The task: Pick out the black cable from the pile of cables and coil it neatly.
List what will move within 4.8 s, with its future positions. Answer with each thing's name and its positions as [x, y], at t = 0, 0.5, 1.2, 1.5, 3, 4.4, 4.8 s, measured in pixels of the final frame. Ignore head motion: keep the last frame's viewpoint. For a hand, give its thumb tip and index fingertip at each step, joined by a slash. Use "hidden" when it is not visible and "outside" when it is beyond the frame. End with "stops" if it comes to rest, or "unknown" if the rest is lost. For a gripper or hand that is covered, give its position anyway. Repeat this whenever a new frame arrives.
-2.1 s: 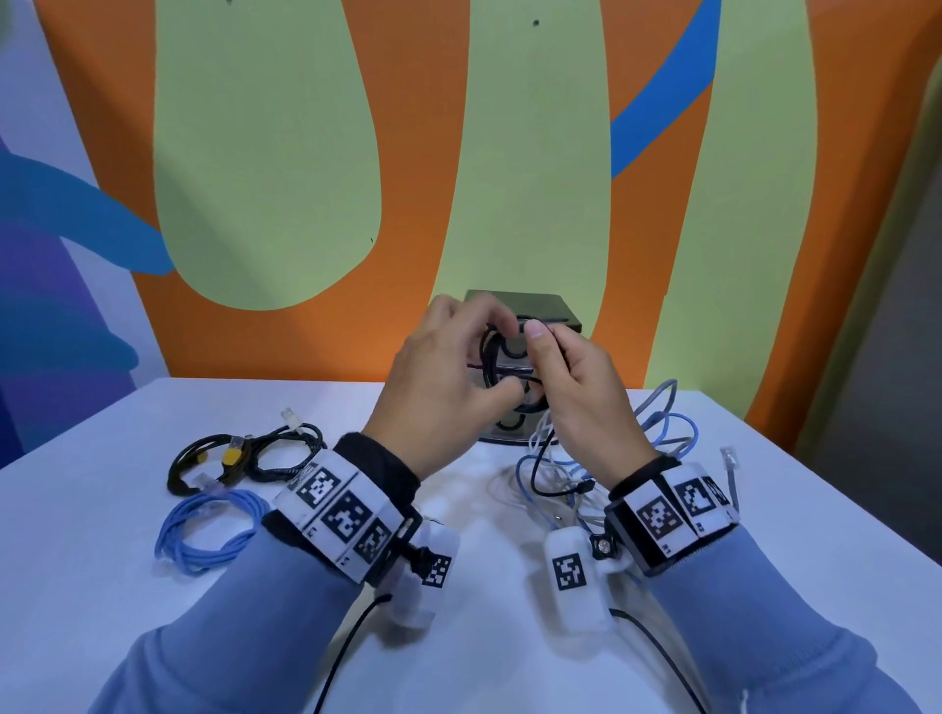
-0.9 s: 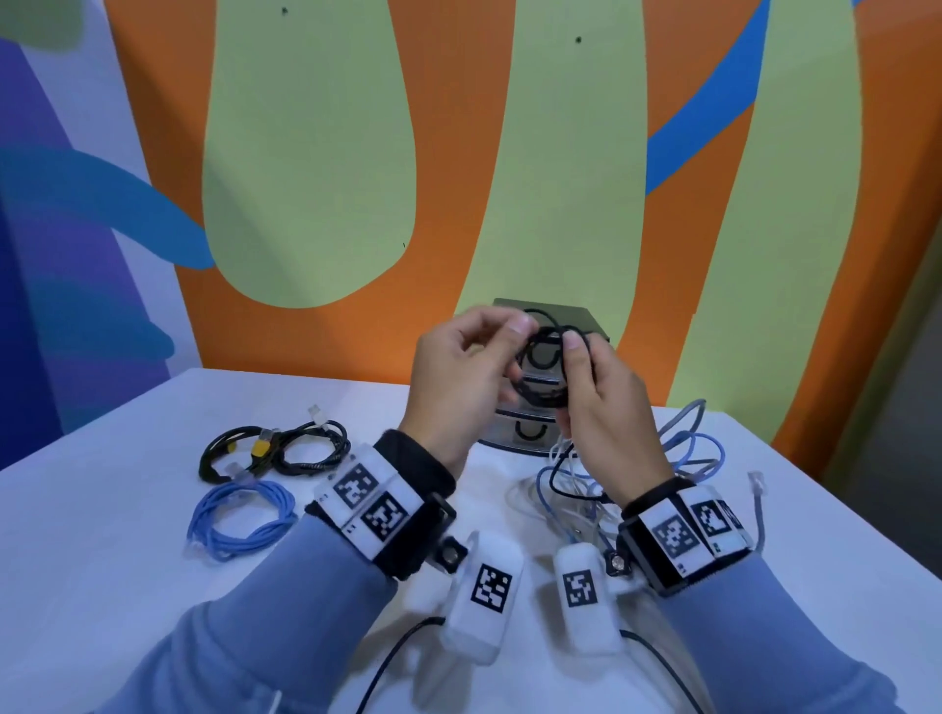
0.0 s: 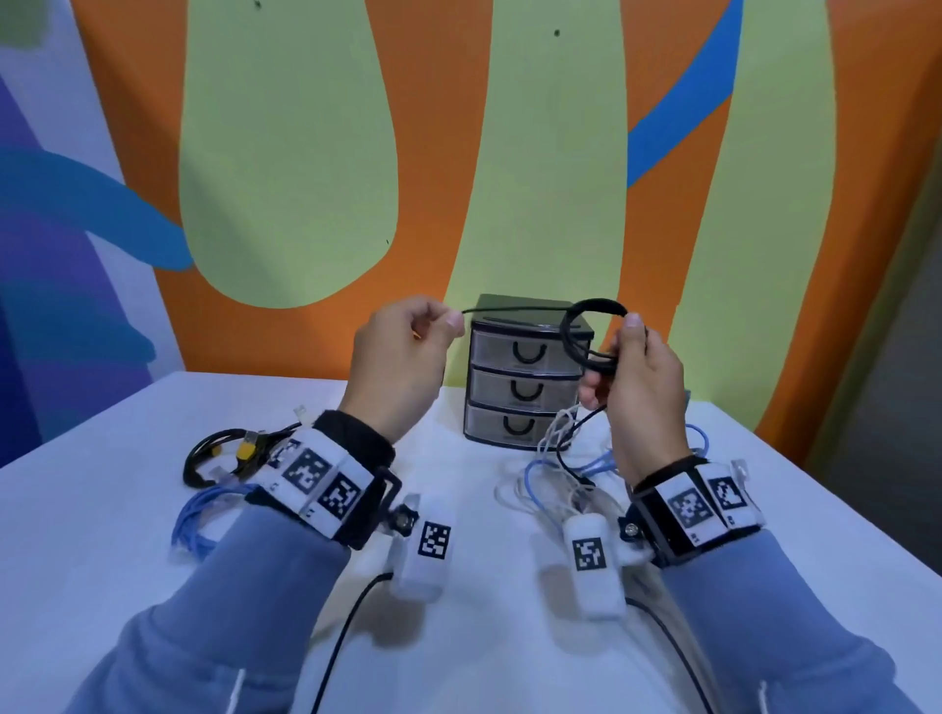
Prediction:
black USB cable: [593, 334] [530, 330] [531, 346] [547, 347] [518, 348] [494, 369] [496, 370]
left hand: [452, 313]/[459, 337] [527, 378]/[523, 353] [536, 375]/[543, 383] [483, 292]/[498, 301] [511, 349]/[514, 337] [474, 357]/[465, 322] [499, 348]/[502, 317]
right hand: [634, 318]/[612, 351] [563, 313]/[538, 342] [549, 332]/[534, 362] [572, 339]/[559, 367] [560, 316]/[515, 351] [509, 351]/[491, 372] [522, 355]/[515, 316]

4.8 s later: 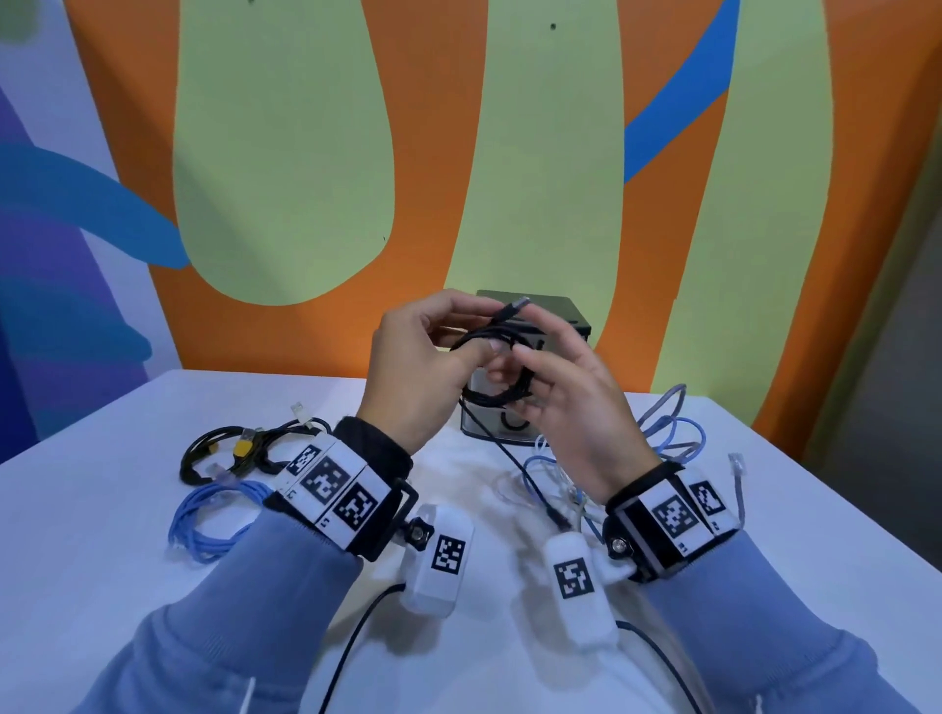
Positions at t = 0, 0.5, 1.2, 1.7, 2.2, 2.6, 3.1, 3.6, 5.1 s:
black USB cable: [493, 365] [534, 372] [529, 359] [517, 359] [521, 364] [497, 366] [488, 366] [481, 375] [497, 356]
left hand: [496, 344]/[499, 312] [512, 359]/[491, 343] [500, 358]/[488, 345] [467, 347]/[465, 326] [513, 353]/[512, 360] [497, 378]/[477, 340] [470, 328]/[474, 320] [451, 331]/[467, 337] [472, 349]/[473, 320]
right hand: [519, 350]/[512, 311] [550, 340]/[553, 328] [555, 335]/[535, 318] [538, 358]/[524, 368] [533, 356]/[520, 382] [518, 371]/[502, 383] [509, 372]/[497, 387] [498, 389]/[498, 380] [497, 388]/[490, 359]

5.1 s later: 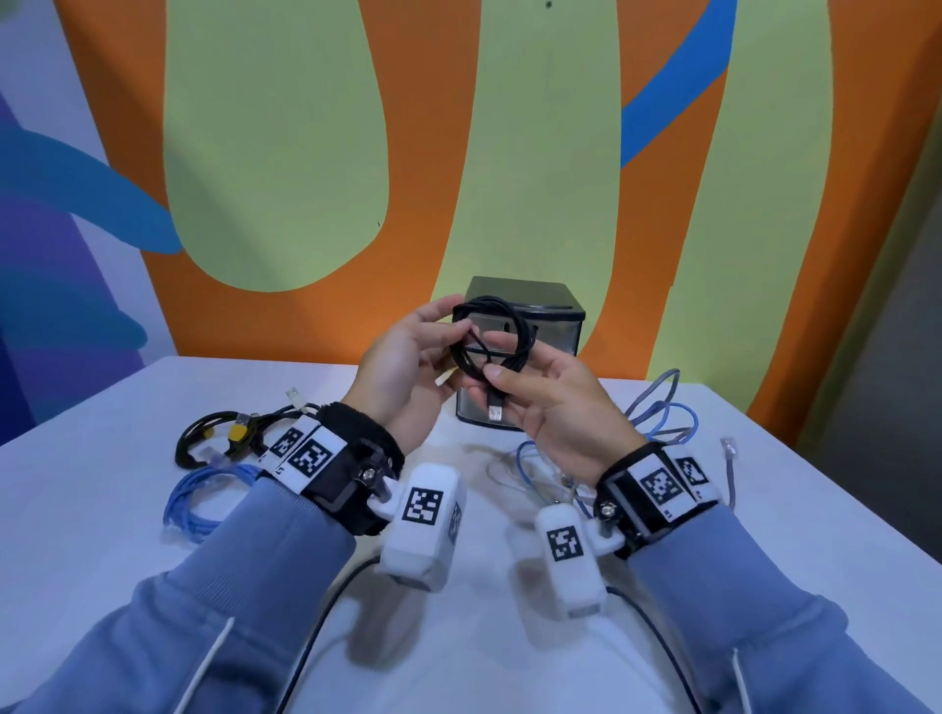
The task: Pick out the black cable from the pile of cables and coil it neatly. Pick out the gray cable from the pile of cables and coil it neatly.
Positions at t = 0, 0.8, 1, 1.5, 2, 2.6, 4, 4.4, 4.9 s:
black USB cable: [490, 340] [451, 329] [372, 372] [350, 434] stops
gray network cable: [656, 397] [656, 397] [656, 397] [656, 397] [656, 397] [656, 397] [552, 438] [575, 441] [585, 469]
thin blue network cable: [618, 442] [618, 442] [618, 442] [569, 479] [492, 425] [498, 348] [505, 360] [495, 351] [528, 422]
white USB cable: [545, 468] [545, 468] [545, 468] [555, 448] [514, 426] [532, 436] [506, 434] [540, 408] [560, 479]
left hand: [465, 334]/[467, 305] [430, 313]/[422, 300] [359, 344]/[363, 342] [376, 375]/[383, 359] [480, 371]/[481, 380] [299, 220]/[317, 236] [378, 236]/[391, 246] [272, 236]/[290, 246] [422, 313]/[387, 339]
right hand: [490, 373]/[484, 344] [504, 353]/[507, 329] [520, 418]/[529, 394] [548, 463]/[546, 477] [487, 394]/[493, 386] [547, 380]/[546, 394] [530, 371]/[527, 409] [582, 384]/[619, 401] [584, 438]/[539, 418]

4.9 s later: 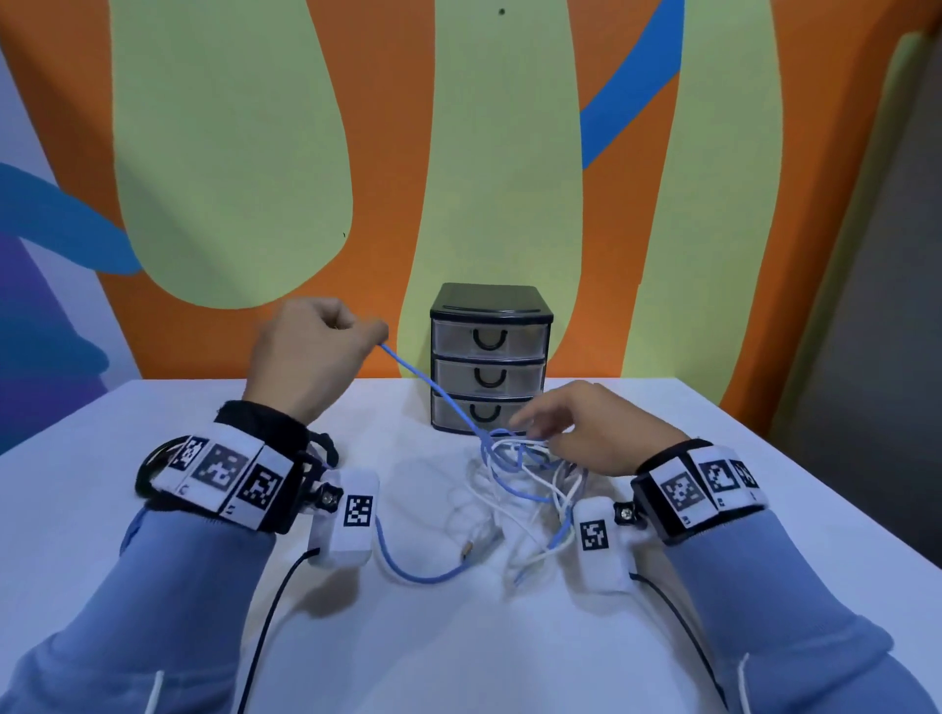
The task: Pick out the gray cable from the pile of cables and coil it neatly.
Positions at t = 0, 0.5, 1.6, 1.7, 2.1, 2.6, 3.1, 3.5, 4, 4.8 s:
gray network cable: [559, 471] [539, 452] [516, 363] [511, 358] [503, 340] [486, 337] [444, 326] [469, 347] [450, 350] [515, 335]
thin blue network cable: [478, 434] [481, 475] [477, 414] [474, 417] [481, 443] [488, 425] [500, 366] [478, 413] [471, 426] [534, 397]
white USB cable: [527, 486] [511, 489] [480, 450] [472, 464] [454, 481] [475, 479] [416, 465] stops
left hand: [386, 324]/[351, 352] [485, 389]/[479, 405] [421, 276]/[422, 301] [414, 299]/[415, 326] [496, 360]/[490, 346] [400, 301]/[408, 310] [318, 278]/[325, 281] [402, 300]/[403, 312] [394, 306]/[389, 307] [398, 318]/[420, 324]
right hand: [557, 440]/[511, 423] [499, 416]/[496, 408] [505, 358]/[520, 395] [507, 375]/[510, 386] [501, 374]/[500, 354] [563, 369]/[555, 363] [634, 386]/[597, 375] [583, 286]/[569, 287] [472, 359]/[460, 373] [661, 313]/[636, 332]

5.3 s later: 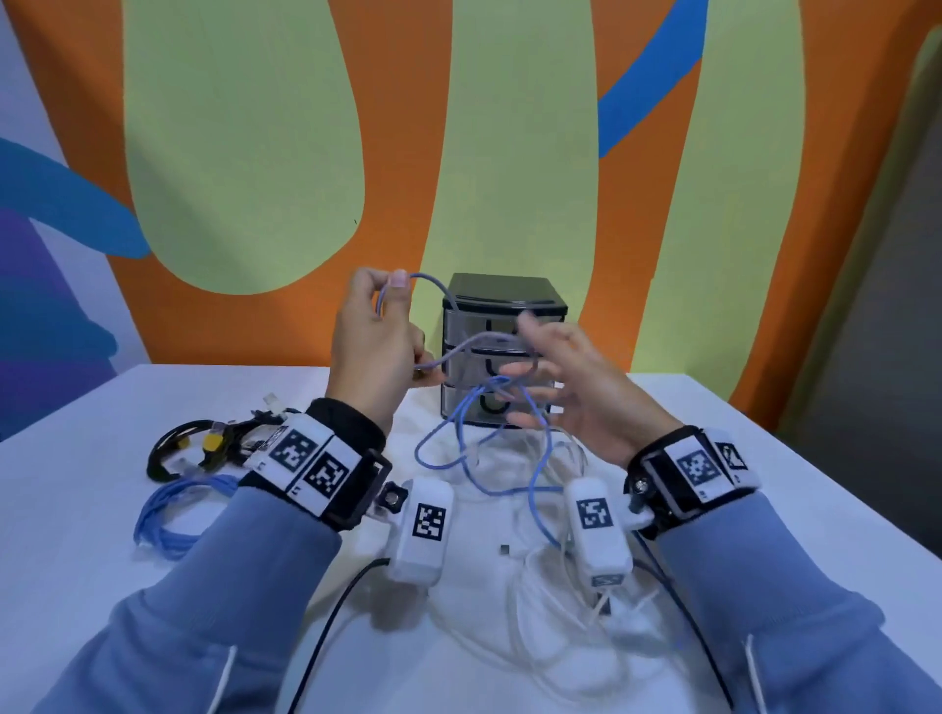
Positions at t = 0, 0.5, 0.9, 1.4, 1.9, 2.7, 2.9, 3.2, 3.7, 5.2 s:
gray network cable: [468, 339] [472, 352] [476, 336] [533, 404] [517, 376] [485, 342] [485, 343] [476, 331] [408, 380] [483, 326]
thin blue network cable: [493, 424] [507, 413] [547, 392] [541, 411] [540, 412] [492, 401] [499, 420] [521, 439] [545, 464] [531, 405]
left hand: [397, 271]/[404, 296] [369, 254]/[373, 286] [371, 275]/[337, 305] [575, 367]/[516, 395] [500, 352]/[503, 300] [279, 291]/[299, 263] [335, 280]/[360, 265] [385, 276]/[408, 270] [295, 255]/[317, 253] [388, 253]/[370, 284]
right hand: [523, 324]/[524, 343] [557, 345]/[539, 340] [615, 330]/[598, 331] [595, 300]/[533, 330] [549, 304]/[536, 313] [652, 373]/[663, 376] [627, 358]/[625, 352] [552, 297]/[565, 254] [531, 380]/[523, 379] [670, 361]/[636, 325]

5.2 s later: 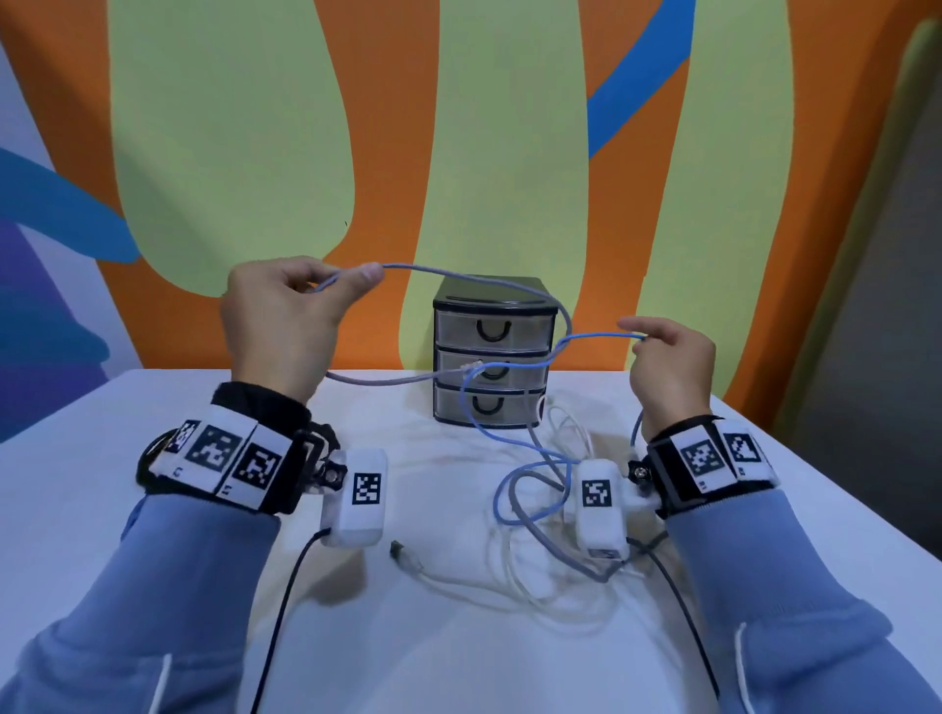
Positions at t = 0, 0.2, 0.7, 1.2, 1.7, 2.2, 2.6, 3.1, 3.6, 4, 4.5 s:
gray network cable: [471, 327] [470, 344] [486, 354] [526, 308] [541, 449] [545, 363] [499, 291] [487, 275] [498, 210] [534, 270] [575, 295]
thin blue network cable: [523, 405] [517, 403] [507, 435] [528, 404] [537, 408] [546, 432] [540, 435] [516, 436] [545, 424] [543, 417] [559, 436]
left hand: [373, 256]/[356, 286] [390, 254]/[382, 298] [403, 247]/[384, 304] [357, 276]/[365, 287] [512, 296]/[483, 330] [512, 182]/[505, 231] [356, 117]/[381, 164] [352, 99]/[370, 138] [348, 108]/[367, 137] [480, 210]/[471, 194] [547, 293]/[568, 229]
right hand: [661, 359]/[626, 324] [600, 315]/[580, 311] [493, 382]/[481, 384] [523, 359]/[548, 342] [530, 354]/[511, 356] [512, 375]/[511, 376] [520, 397]/[516, 411] [508, 386]/[502, 387] [533, 339]/[539, 363] [549, 314]/[548, 338] [560, 314]/[544, 338]

